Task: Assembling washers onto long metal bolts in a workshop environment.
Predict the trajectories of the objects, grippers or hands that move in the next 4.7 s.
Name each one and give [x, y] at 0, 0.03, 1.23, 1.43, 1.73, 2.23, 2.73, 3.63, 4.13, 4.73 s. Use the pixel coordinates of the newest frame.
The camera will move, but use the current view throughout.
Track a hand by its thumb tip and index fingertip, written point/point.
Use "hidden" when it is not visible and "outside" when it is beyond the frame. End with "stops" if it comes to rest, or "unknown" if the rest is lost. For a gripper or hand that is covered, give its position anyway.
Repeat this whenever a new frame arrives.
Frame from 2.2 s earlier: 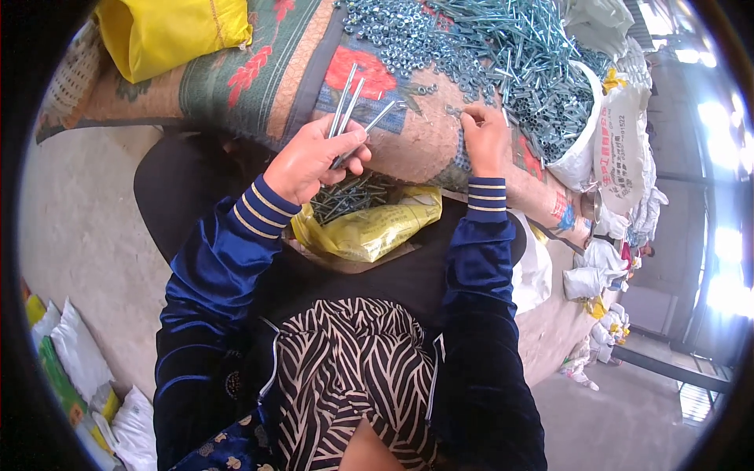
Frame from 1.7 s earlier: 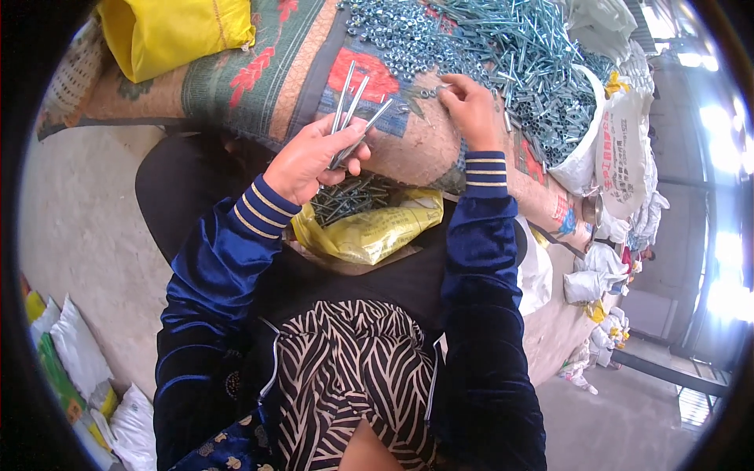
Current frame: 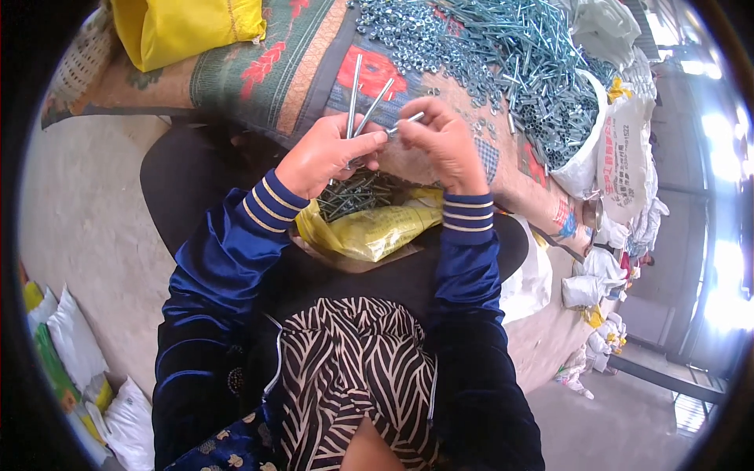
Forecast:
long metal bolt: [394, 130] [394, 129] [422, 123] [428, 124] [423, 113] [420, 111] [381, 183] hidden hidden hidden
long metal bolt: [370, 112] [370, 112] [367, 116] [361, 112] [362, 108] [359, 108] [362, 111] [444, 121] [413, 80] [408, 76]
long metal bolt: [352, 104] [353, 104] [360, 108] [348, 100] [351, 95] [347, 95] [361, 107] [439, 95] [401, 63] [394, 58]
left hand: [384, 138]/[382, 141] [383, 138]/[382, 141] [380, 133]/[383, 152] [382, 135]/[380, 144] [381, 130]/[379, 131] [377, 130]/[376, 133] [368, 131]/[369, 146] [443, 111]/[446, 127] [412, 78]/[416, 93] [406, 76]/[410, 88]
right hand: [400, 124]/[403, 117] [399, 124]/[402, 117] [431, 112]/[432, 107] [414, 116]/[411, 123] [431, 96]/[425, 107] [423, 105]/[417, 101] [468, 126]/[470, 122] [473, 112]/[467, 101] [465, 112]/[468, 107] [434, 94]/[439, 90]

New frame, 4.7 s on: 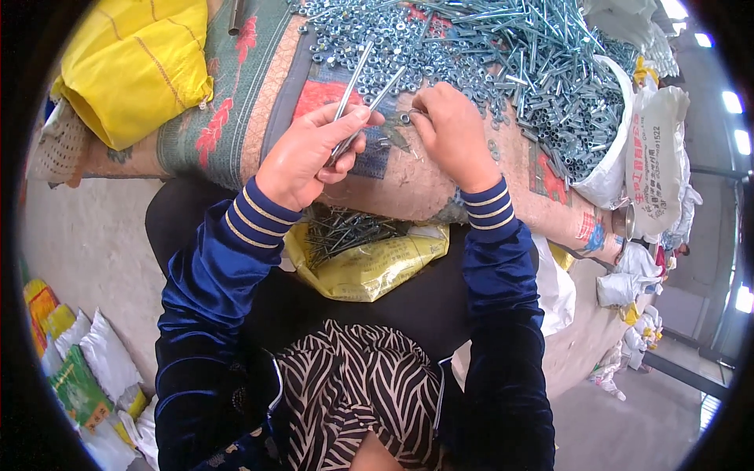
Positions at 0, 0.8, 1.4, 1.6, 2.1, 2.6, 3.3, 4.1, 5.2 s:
long metal bolt: [371, 108] [396, 125] [401, 120] [406, 123] [413, 115] [391, 85] [403, 126] [457, 119] [444, 116]
long metal bolt: [350, 89] [375, 99] [387, 94] [392, 98] [383, 88] [353, 70] [379, 91] [403, 113] [389, 111]
left hand: [366, 110]/[377, 121] [385, 125]/[393, 139] [388, 116]/[397, 140] [389, 120]/[401, 143] [396, 122]/[398, 132] [375, 100]/[378, 103] [388, 117]/[392, 128] [402, 135]/[406, 155] [397, 138]/[396, 138]
right hand: [418, 115]/[423, 110] [447, 94]/[447, 84] [452, 91]/[459, 74] [455, 93]/[459, 73] [464, 95]/[463, 80] [429, 87]/[432, 71] [447, 100]/[446, 92] [471, 104]/[459, 96] [456, 99]/[451, 93]

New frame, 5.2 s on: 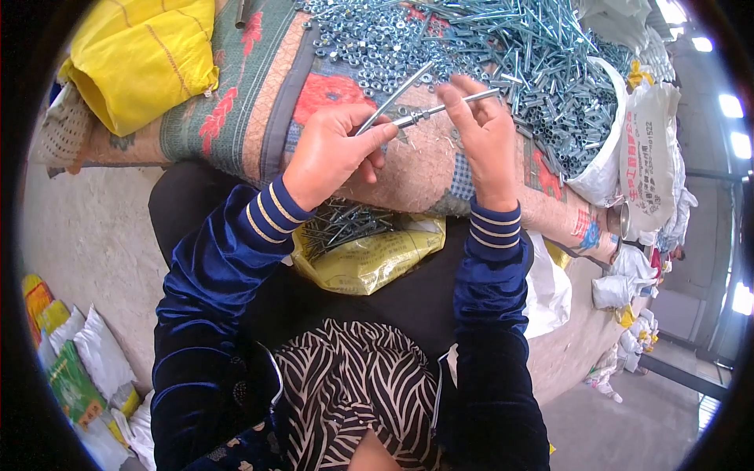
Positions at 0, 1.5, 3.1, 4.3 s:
long metal bolt: [388, 102] [370, 78] [418, 116] [374, 88]
left hand: [396, 127]/[395, 129] [361, 94]/[381, 105] [399, 140]/[407, 144] [357, 88]/[369, 102]
right hand: [452, 92]/[447, 88] [508, 108]/[515, 105] [474, 84]/[468, 68] [468, 129]/[472, 122]

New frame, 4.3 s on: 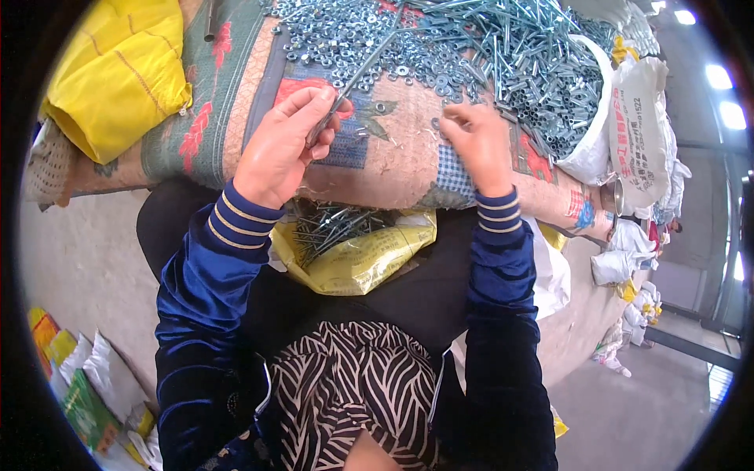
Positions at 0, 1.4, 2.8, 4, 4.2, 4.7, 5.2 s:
long metal bolt: [348, 88] [381, 101] [357, 66] [345, 74] [344, 77] [383, 97] [407, 101]
left hand: [330, 91]/[343, 103] [352, 116]/[360, 125] [329, 95]/[340, 101] [322, 96]/[330, 101] [326, 101]/[332, 108] [363, 111]/[368, 118] [365, 97]/[377, 105]
right hand: [449, 120]/[453, 112] [432, 80]/[429, 69] [411, 75]/[412, 70] [404, 76]/[406, 69] [396, 77]/[398, 72] [441, 79]/[439, 74] [405, 103]/[406, 90]

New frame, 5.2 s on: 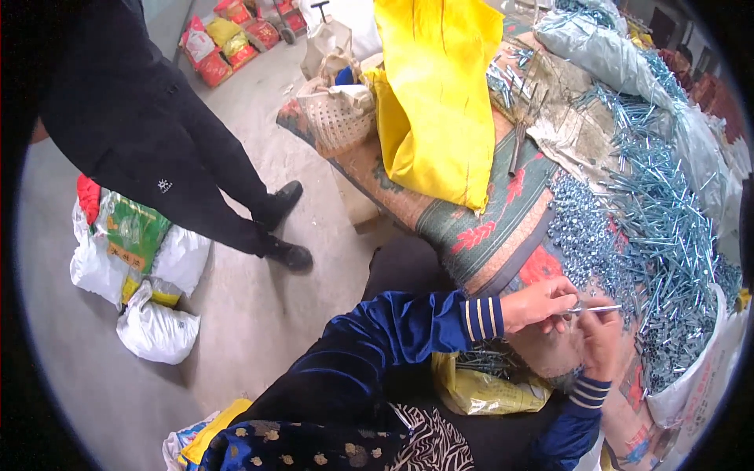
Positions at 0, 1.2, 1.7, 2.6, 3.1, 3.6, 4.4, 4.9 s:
long metal bolt: [591, 310] [602, 343] [592, 347] [588, 350] [544, 353] hidden hidden hidden
left hand: [575, 295]/[575, 303] [576, 350]/[567, 349] [563, 351]/[552, 351] [551, 357]/[542, 354] [516, 354]/[514, 343] [573, 241]/[570, 231] [611, 211]/[612, 192] [606, 206]/[605, 195]
right hand: [589, 309]/[593, 301] [613, 329]/[602, 335] [609, 342]/[603, 336] [586, 352]/[582, 341] [527, 367]/[537, 361] [544, 380]/[554, 368] [584, 371]/[592, 354] [581, 374]/[590, 360]

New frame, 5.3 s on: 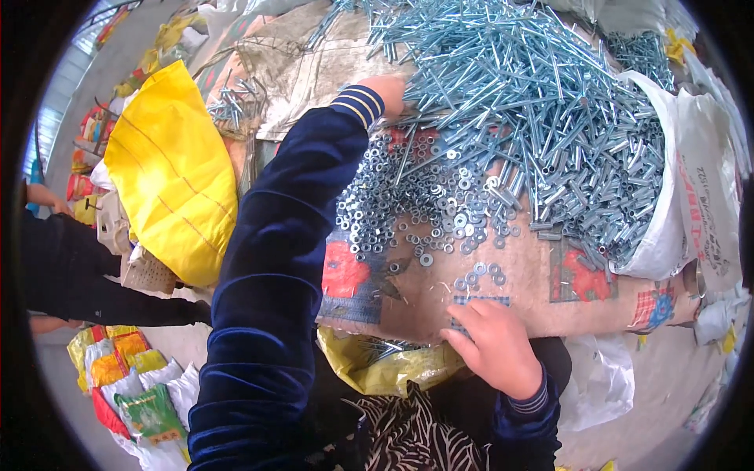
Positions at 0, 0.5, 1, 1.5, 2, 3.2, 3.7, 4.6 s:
bunch of long metal bolts: [412, 98] [296, 110] [254, 171] [265, 184] [276, 174] [218, 199] [231, 214] [269, 228]
left hand: [399, 107]/[392, 94] [307, 142]/[300, 135] [272, 208]/[277, 187] [273, 223]/[284, 200] [287, 191]/[288, 195] [232, 215]/[237, 209] [243, 215]/[245, 221] [227, 178]/[240, 182]
right hand: [450, 335]/[456, 316] [430, 292]/[433, 275] [251, 137]/[251, 93] [281, 154]/[295, 148] [369, 142]/[367, 140] [382, 163]/[392, 156] [554, 120]/[543, 103] [267, 258]/[276, 251]

